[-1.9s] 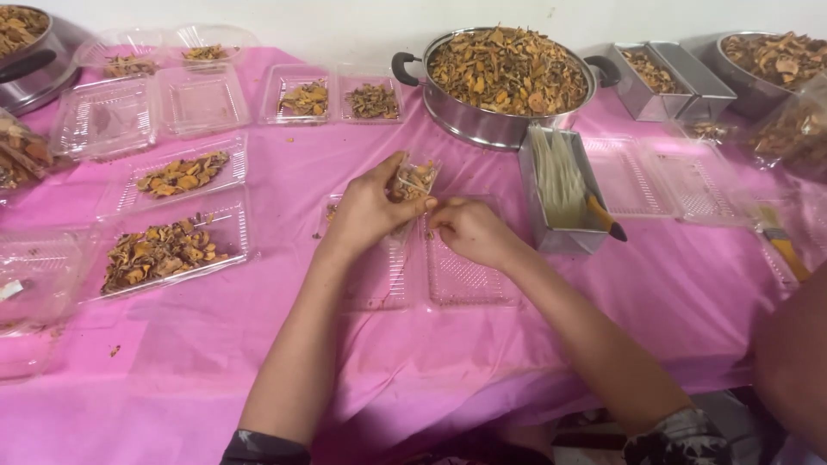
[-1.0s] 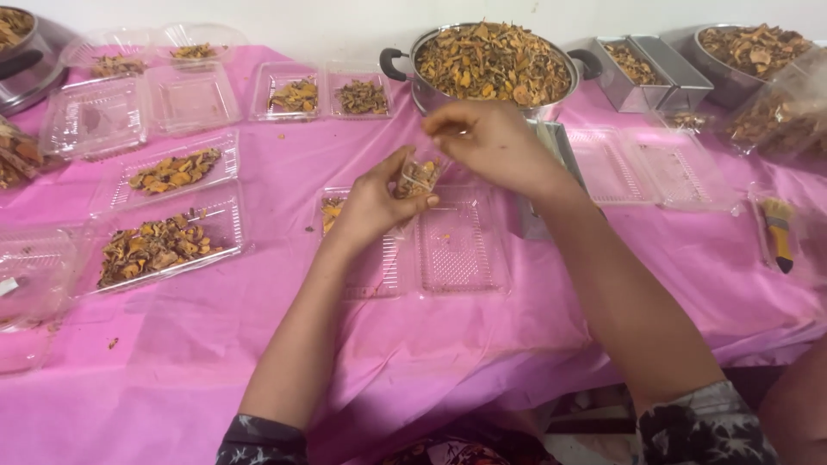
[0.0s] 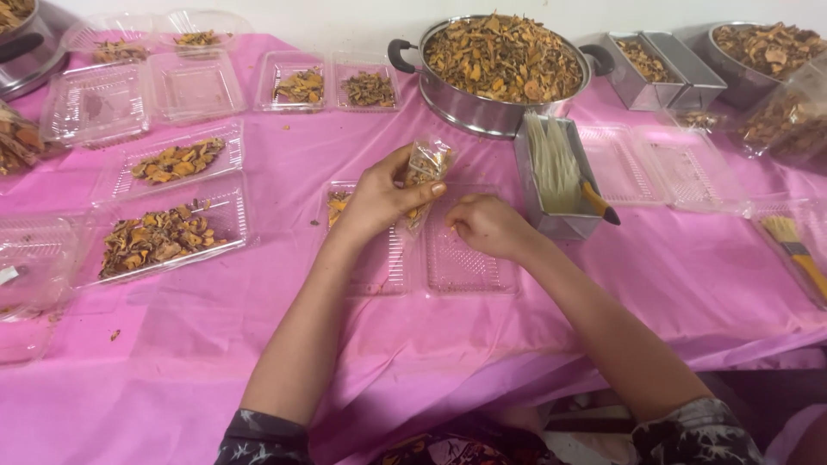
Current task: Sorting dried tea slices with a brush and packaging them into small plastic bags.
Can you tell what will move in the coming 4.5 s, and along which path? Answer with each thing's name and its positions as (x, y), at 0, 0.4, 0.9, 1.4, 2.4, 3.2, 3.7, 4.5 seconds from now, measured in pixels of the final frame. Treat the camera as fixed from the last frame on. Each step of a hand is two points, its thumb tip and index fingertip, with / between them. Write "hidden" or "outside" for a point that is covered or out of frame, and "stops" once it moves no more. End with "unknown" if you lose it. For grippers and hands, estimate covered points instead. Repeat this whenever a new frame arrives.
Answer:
small clear zip bag: (424, 174) (426, 175) (427, 179) (430, 197) (371, 212) (385, 215) (416, 159) (415, 194)
left hand: (454, 193)/(437, 146) (457, 194)/(439, 146) (451, 202)/(431, 154) (438, 186)/(453, 175) (385, 158)/(434, 140) (392, 162)/(412, 146) (393, 175)/(435, 146) (409, 167)/(447, 169)
right hand: (456, 228)/(451, 229) (458, 235)/(452, 229) (458, 229)/(454, 226) (474, 162)/(462, 149) (385, 222)/(373, 200) (409, 230)/(391, 199) (425, 150)/(431, 135) (433, 206)/(411, 192)

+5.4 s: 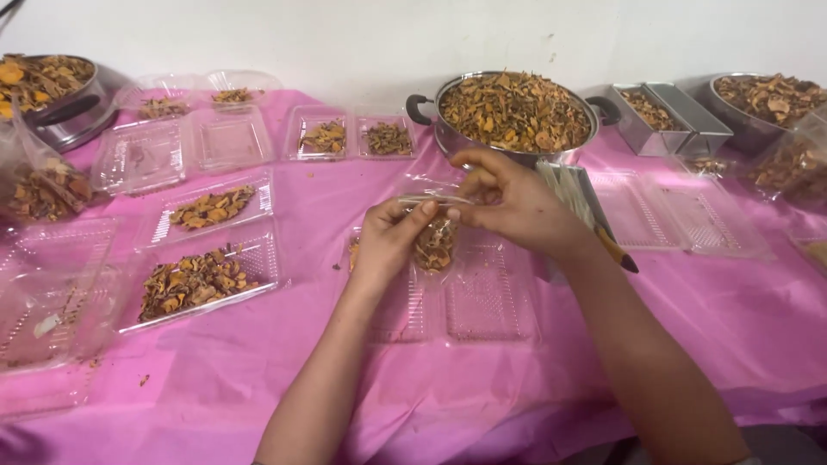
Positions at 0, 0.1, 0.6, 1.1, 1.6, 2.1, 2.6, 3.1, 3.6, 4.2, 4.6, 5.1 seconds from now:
small clear zip bag: (434, 232) (428, 229) (435, 238) (447, 249) (449, 248) (489, 186) (528, 181) stops
small clear zip bag: hidden hidden hidden hidden hidden hidden hidden hidden hidden (610, 149) (536, 219) (431, 239)
clear plastic clamshell tray: (437, 287) (437, 287) (437, 287) (437, 287) (437, 287) (437, 287) (437, 287) (437, 287) (458, 269) stops
left hand: (443, 198)/(441, 204) (436, 194)/(436, 199) (451, 214)/(450, 212) (460, 217)/(458, 221) (460, 214)/(457, 225) (421, 202)/(412, 181) (375, 210)/(368, 203) (351, 239)/(354, 217) (363, 232)/(363, 213) (374, 224)/(369, 194) (542, 308)/(499, 167) (408, 200)/(477, 214)
right hand: (452, 221)/(448, 161) (457, 210)/(452, 182) (453, 225)/(451, 221) (455, 233)/(453, 223) (459, 235)/(457, 228) (507, 167)/(509, 164) (537, 176)/(548, 173) (562, 210)/(595, 216) (592, 212)/(590, 219) (656, 125)/(663, 153) (534, 167)/(537, 192) (454, 212)/(447, 185)

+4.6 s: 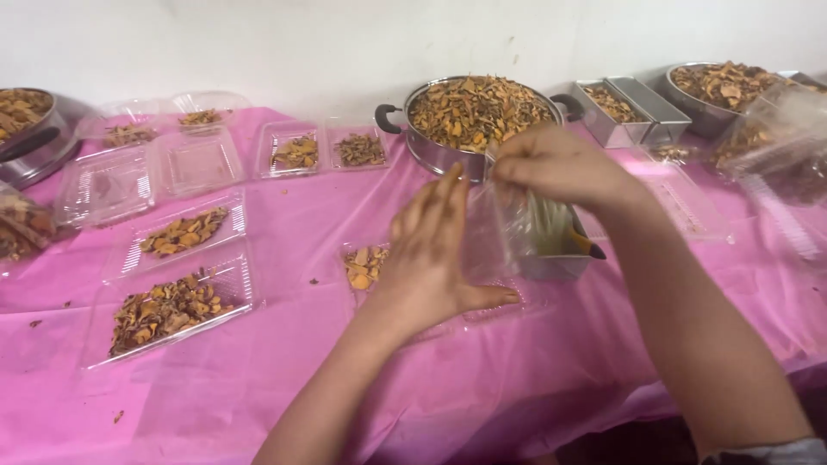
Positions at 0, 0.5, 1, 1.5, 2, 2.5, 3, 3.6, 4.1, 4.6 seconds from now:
small clear zip bag: (504, 220) (402, 247) (388, 263) (384, 264) (328, 216) (341, 233) (366, 242) (378, 235) (377, 236) (342, 230)
bunch of dried tea slices: (366, 265) (366, 265) (366, 265) (366, 265) (366, 265) (378, 258) (391, 226) (388, 214) (379, 238) (345, 236)
left hand: (516, 308)/(462, 171) (375, 210)/(449, 218) (399, 226)/(441, 203) (383, 240)/(435, 215) (332, 203)/(337, 207) (370, 241)/(359, 214) (388, 267)/(363, 218) (399, 255)/(373, 218) (403, 253)/(373, 211) (341, 199)/(345, 187)
right hand: (498, 168)/(503, 193) (421, 219)/(412, 193) (413, 236)/(406, 212) (396, 255)/(391, 245) (398, 241)/(381, 207) (383, 259)/(373, 257) (403, 233)/(377, 223) (402, 226)/(379, 202) (390, 217)/(379, 209) (416, 240)/(392, 223)

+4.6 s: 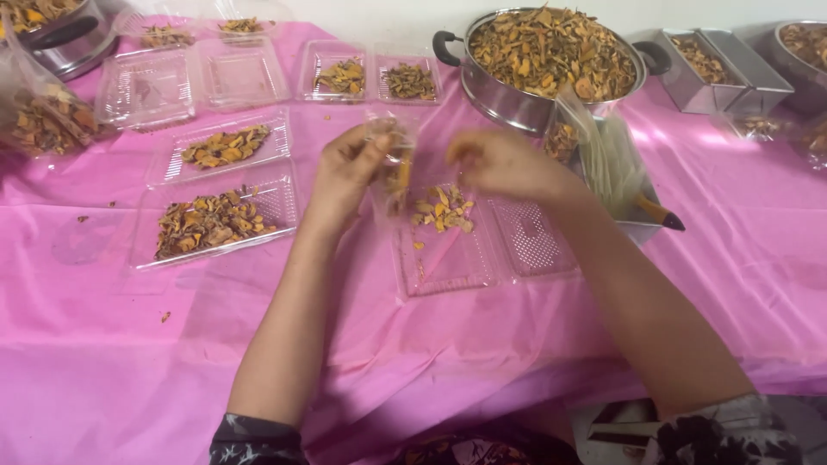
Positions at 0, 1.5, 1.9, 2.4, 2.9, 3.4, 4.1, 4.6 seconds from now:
small clear zip bag: (393, 168) (421, 188) (417, 180) (369, 168) (405, 172) (421, 184) (373, 210) (376, 198)
bunch of dried tea slices: (397, 174) hidden hidden hidden hidden hidden (370, 217) (369, 209)
left hand: (397, 133)/(400, 120) (435, 213)/(422, 159) (448, 204)/(427, 144) (378, 139)/(380, 129) (434, 192)/(410, 135) (443, 216)/(428, 161) (377, 166)/(406, 173) (407, 192)/(406, 156)
right hand: (470, 190)/(446, 167) (455, 191)/(433, 172) (438, 170)/(424, 163) (465, 200)/(441, 174) (445, 235)/(433, 230) (442, 174)/(441, 152) (444, 211)/(422, 194) (437, 181)/(421, 175)

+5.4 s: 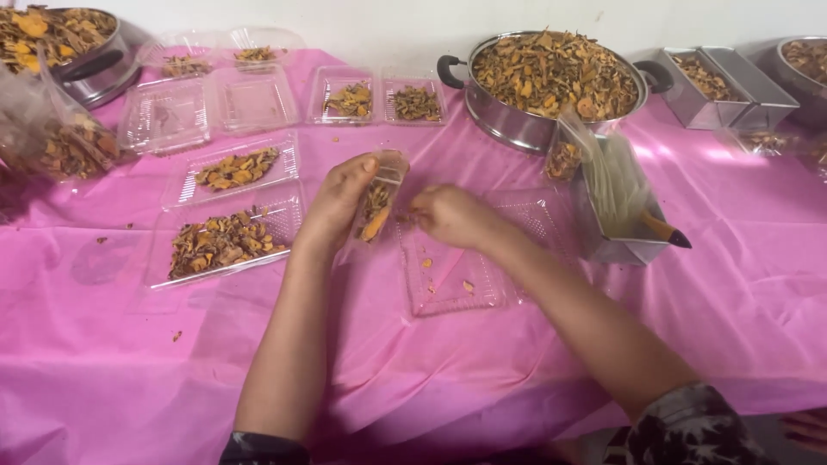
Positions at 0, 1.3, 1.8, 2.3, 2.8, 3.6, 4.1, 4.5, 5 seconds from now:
small clear zip bag: (376, 204) (385, 232) (386, 231) (386, 231) (381, 216) (385, 220) (385, 227) stops
bunch of dried tea slices: (376, 213) (383, 236) (384, 235) (385, 234) (380, 221) (382, 227) (383, 231) stops
left hand: (379, 164)/(399, 158) (408, 190)/(419, 204) (411, 188)/(420, 205) (410, 191)/(421, 205) (394, 163)/(407, 180) (412, 176)/(416, 194) (420, 181)/(418, 203) (421, 180)/(413, 201) (424, 186)/(418, 203)
right hand: (416, 220)/(410, 216) (457, 257)/(447, 245) (446, 276)/(450, 275) (418, 270)/(415, 263) (414, 233)/(414, 226) (450, 215)/(437, 212) (436, 229)/(430, 232) (453, 241)/(436, 232) (454, 240)/(449, 239)

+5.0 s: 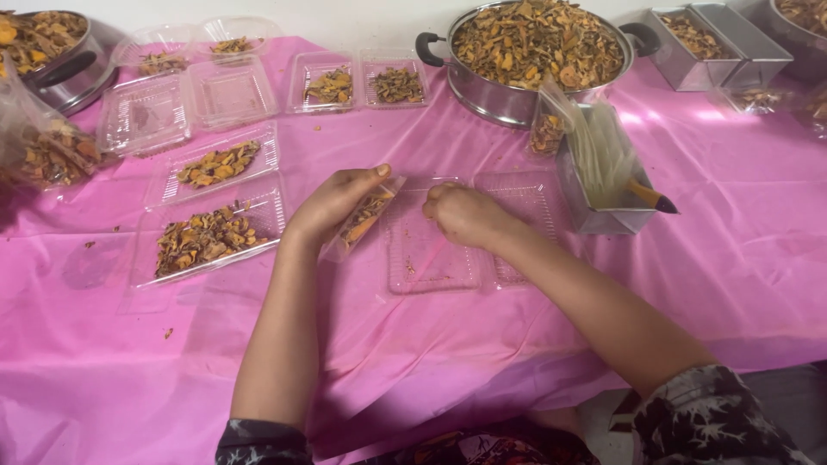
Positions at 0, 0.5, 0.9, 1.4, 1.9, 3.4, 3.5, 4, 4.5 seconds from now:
small clear zip bag: (364, 217) (381, 203) (378, 197) (361, 204) (372, 211) (390, 219) (393, 221) (398, 224) (380, 212)
bunch of dried tea slices: (363, 221) (370, 215) (375, 210) (360, 212) (369, 219) (386, 228) (387, 229) (394, 233) (376, 223)
left hand: (397, 169)/(397, 187) (413, 208)/(407, 165) (374, 175)/(397, 149) (346, 160)/(393, 157) (375, 183)/(402, 175) (387, 179)/(421, 181) (391, 180)/(424, 183) (404, 186)/(432, 190) (345, 152)/(401, 132)
right hand: (440, 222)/(436, 222) (417, 172)/(403, 160) (417, 144)/(404, 130) (456, 221)/(452, 214) (450, 187)/(453, 183) (505, 221)/(503, 218) (502, 221)/(501, 219) (469, 186)/(474, 180) (422, 183)/(416, 151)

